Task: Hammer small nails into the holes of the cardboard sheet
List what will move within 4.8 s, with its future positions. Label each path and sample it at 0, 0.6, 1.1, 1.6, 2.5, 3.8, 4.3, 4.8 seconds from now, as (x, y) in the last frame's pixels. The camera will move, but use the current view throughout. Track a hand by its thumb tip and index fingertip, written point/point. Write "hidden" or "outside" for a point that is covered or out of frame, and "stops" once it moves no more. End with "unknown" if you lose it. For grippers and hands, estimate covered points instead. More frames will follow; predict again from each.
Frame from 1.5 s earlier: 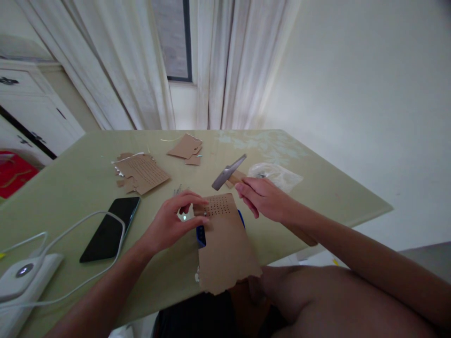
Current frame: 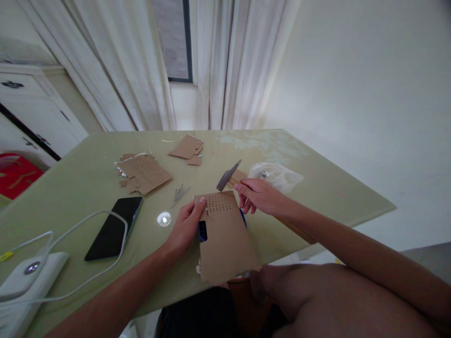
hammer with wooden handle: (234, 181) (217, 202) (216, 198) (227, 183) (233, 181) stops
small nail: hidden hidden hidden hidden (176, 199) (204, 211) stops
left hand: (207, 197)/(213, 207) (208, 198)/(211, 209) (208, 200)/(211, 209) (198, 193)/(208, 205) (174, 203)/(174, 205) (204, 207)/(201, 208) (204, 211)/(205, 212) (203, 211)/(205, 213)
right hand: (234, 186)/(241, 199) (222, 207)/(239, 214) (219, 207)/(231, 212) (230, 189)/(239, 204) (236, 186)/(243, 201) (235, 186)/(236, 198) stops

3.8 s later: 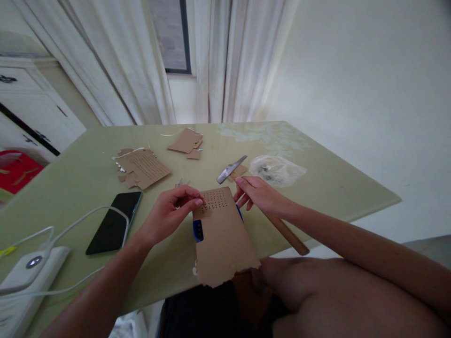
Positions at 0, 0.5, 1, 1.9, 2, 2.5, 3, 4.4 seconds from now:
hammer with wooden handle: (234, 176) (234, 176) (234, 177) (238, 165) (234, 169) (228, 175) (226, 178) (222, 186)
left hand: (204, 201)/(201, 202) (204, 205)/(205, 206) (203, 205)/(205, 207) (205, 206)/(207, 208) (205, 207)/(207, 208) (203, 206)/(204, 209) (205, 207)/(205, 210) (206, 207)/(208, 211)
right hand: (236, 180)/(236, 192) (236, 180)/(236, 194) (235, 181)/(236, 194) (239, 172)/(247, 186) (237, 175)/(248, 188) (232, 182)/(245, 195) (230, 184)/(245, 196) (224, 195)/(235, 200)

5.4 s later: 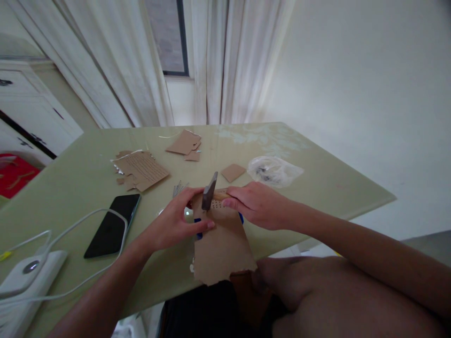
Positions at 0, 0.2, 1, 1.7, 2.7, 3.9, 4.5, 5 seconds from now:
hammer with wooden handle: (217, 195) (222, 185) (235, 171) (238, 176) (238, 174) (235, 176) stops
cardboard sheet with rows of holes: (221, 237) (222, 236) (224, 234) (222, 226) (219, 230) stops
small nail: hidden hidden hidden hidden (169, 188) (203, 201) stops
left hand: (214, 222)/(209, 192) (213, 222)/(209, 192) (211, 209)/(196, 183) (215, 208)/(213, 206) (166, 190)/(168, 188) (198, 197)/(200, 200) (199, 197)/(202, 199) (200, 198)/(204, 200)
right hand: (223, 201)/(234, 206) (224, 194)/(236, 202) (234, 177)/(241, 193) (236, 177)/(238, 192) (238, 175)/(239, 191) (233, 176)/(235, 192) stops

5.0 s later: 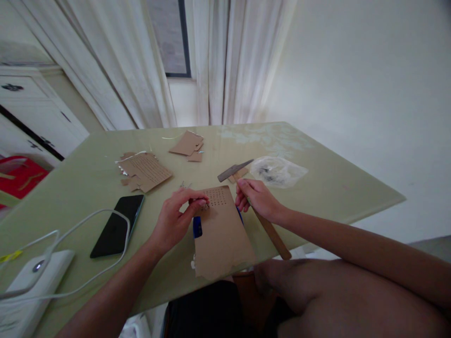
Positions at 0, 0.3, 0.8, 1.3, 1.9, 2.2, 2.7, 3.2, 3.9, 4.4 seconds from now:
hammer with wooden handle: (237, 177) (236, 176) (236, 169) (224, 181) (230, 175) (219, 196) (221, 190) (243, 170) (240, 172) (239, 174)
small nail: hidden hidden hidden hidden hidden hidden hidden hidden (192, 186) (214, 202)
left hand: (202, 199)/(207, 201) (203, 201)/(207, 203) (207, 203)/(210, 206) (208, 203)/(210, 206) (212, 208)/(213, 204) (214, 212)/(213, 202) (214, 211)/(210, 193) (177, 188)/(176, 187) (189, 186)/(192, 183) (210, 200)/(212, 201)
right hand: (235, 177)/(238, 193) (234, 177)/(238, 193) (239, 174)/(245, 189) (227, 188)/(244, 200) (231, 183)/(245, 195) (225, 200)/(237, 206) (227, 195)/(239, 204) (243, 170)/(248, 185) (240, 175)/(246, 188) (240, 177)/(247, 191)

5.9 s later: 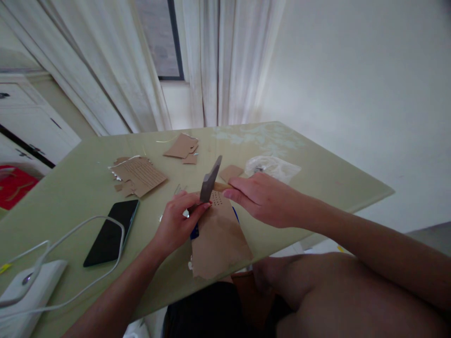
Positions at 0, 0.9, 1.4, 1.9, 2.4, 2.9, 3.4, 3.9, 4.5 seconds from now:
hammer with wooden handle: (218, 186) (218, 191) (216, 191) (224, 183) (226, 183) (227, 182) (224, 181) (231, 183) (231, 187)
small nail: hidden hidden hidden hidden hidden hidden (172, 188) (190, 183) (214, 206)
left hand: (207, 204)/(209, 209) (211, 213)/(211, 205) (211, 212)/(207, 195) (175, 185)/(177, 180) (168, 191)/(169, 193) (169, 190)/(170, 191) (170, 186)/(172, 189) (188, 181)/(189, 181) (209, 202)/(212, 204)
right hand: (222, 191)/(236, 201) (222, 196)/(234, 202) (221, 197)/(233, 202) (228, 188)/(239, 200) (230, 188)/(239, 200) (231, 185)/(240, 199) (227, 184)/(237, 199) (234, 188)/(243, 201) (234, 191)/(244, 205)

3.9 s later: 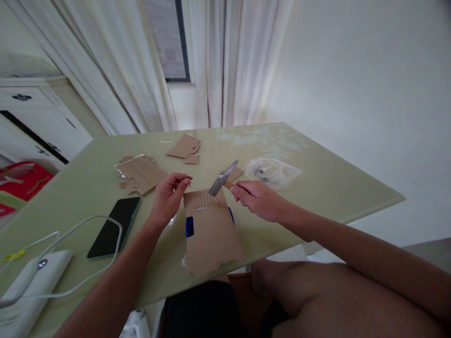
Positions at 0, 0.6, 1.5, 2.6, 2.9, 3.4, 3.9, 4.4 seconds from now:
hammer with wooden handle: (228, 183) (228, 187) (228, 186) (220, 186) (219, 191) (222, 186) (220, 183) (212, 184)
small nail: (190, 182) (210, 205) (211, 205) (212, 205) hidden hidden hidden hidden
left hand: (187, 180)/(188, 181) (205, 201)/(209, 204) (206, 201)/(210, 203) (210, 203)/(210, 206) (210, 205)/(210, 208) (215, 222)/(213, 202) stops
right hand: (230, 188)/(239, 202) (231, 191)/(240, 205) (231, 191)/(240, 205) (225, 191)/(238, 202) (224, 194)/(239, 205) (226, 193)/(239, 203) (222, 187)/(235, 198) (216, 190)/(231, 198)

